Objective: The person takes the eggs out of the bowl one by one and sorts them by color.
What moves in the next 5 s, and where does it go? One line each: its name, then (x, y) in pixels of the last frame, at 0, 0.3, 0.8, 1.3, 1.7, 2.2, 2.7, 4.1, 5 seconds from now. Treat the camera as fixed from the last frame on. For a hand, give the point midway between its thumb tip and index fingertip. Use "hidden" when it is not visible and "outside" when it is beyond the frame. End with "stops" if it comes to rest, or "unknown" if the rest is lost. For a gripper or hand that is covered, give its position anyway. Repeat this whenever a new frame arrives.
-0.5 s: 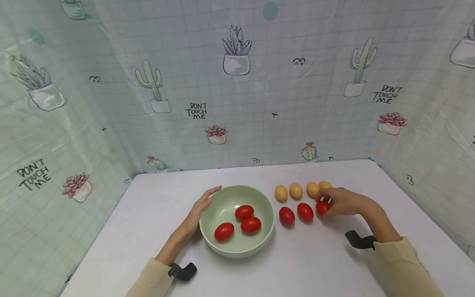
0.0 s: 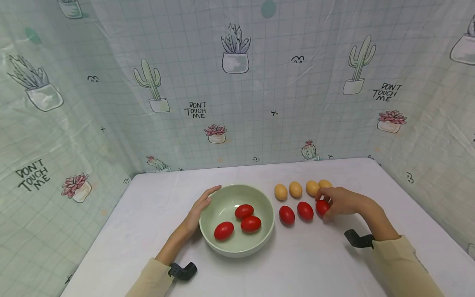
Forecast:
right hand: (320, 212) (321, 212) (321, 211) (321, 211) (322, 209) (325, 208) (317, 198) (235, 216) (219, 235)

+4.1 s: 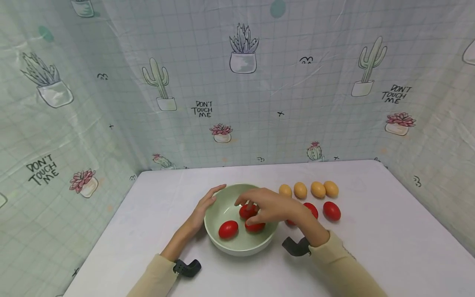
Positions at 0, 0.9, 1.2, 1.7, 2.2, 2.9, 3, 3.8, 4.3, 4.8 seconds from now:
red egg: (228, 229) (228, 229) (227, 232) (229, 235) (230, 238) (230, 238) (230, 238) (236, 220) (242, 210) (257, 200)
right hand: (239, 215) (223, 234) (225, 237) (223, 238) (225, 240) (225, 243) (225, 243) (231, 224) (236, 217) (251, 206)

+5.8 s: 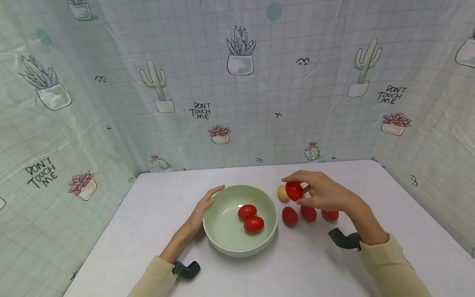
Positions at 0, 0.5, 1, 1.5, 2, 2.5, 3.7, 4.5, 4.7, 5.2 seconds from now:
red egg: (294, 191) (315, 186) (332, 188) (344, 195) (345, 203) (346, 208) stops
right hand: (289, 193) (310, 189) (328, 191) (340, 198) (341, 207) (342, 211) (339, 197) (311, 191) (300, 193) (269, 201)

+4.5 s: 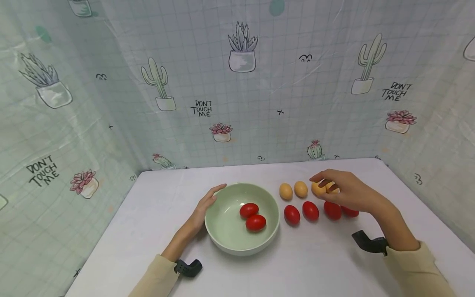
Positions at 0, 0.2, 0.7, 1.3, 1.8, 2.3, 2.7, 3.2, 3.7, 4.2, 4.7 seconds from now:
red egg: (256, 223) (256, 223) (256, 223) (256, 223) (252, 224) (249, 227) (251, 229) (251, 228) (251, 223) (255, 216) (262, 204)
right hand: (314, 191) (303, 193) (270, 201) (247, 220) (247, 227) (247, 234) (248, 236) (248, 235) (247, 229) (249, 221) (257, 209)

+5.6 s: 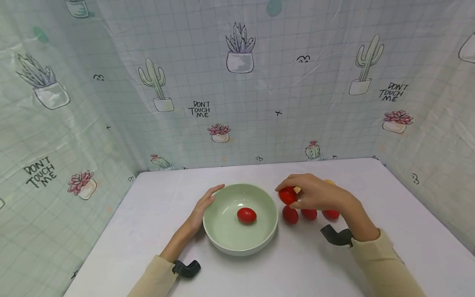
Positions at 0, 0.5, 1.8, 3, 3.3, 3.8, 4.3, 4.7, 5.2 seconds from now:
red egg: (287, 196) (307, 192) (349, 190) (361, 204) stops
right hand: (283, 201) (301, 197) (342, 193) (358, 208) (359, 208) (357, 202) (342, 193) (322, 191) (290, 190)

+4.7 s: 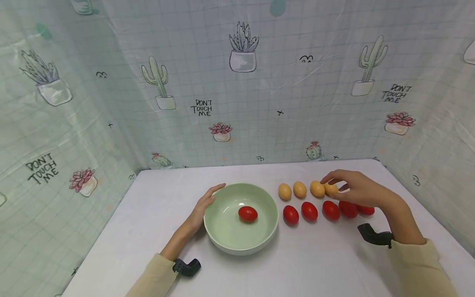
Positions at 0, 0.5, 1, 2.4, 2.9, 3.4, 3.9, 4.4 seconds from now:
right hand: (324, 192) (292, 191) (265, 196) (240, 218) (242, 221) (241, 222) (240, 221) (241, 213)

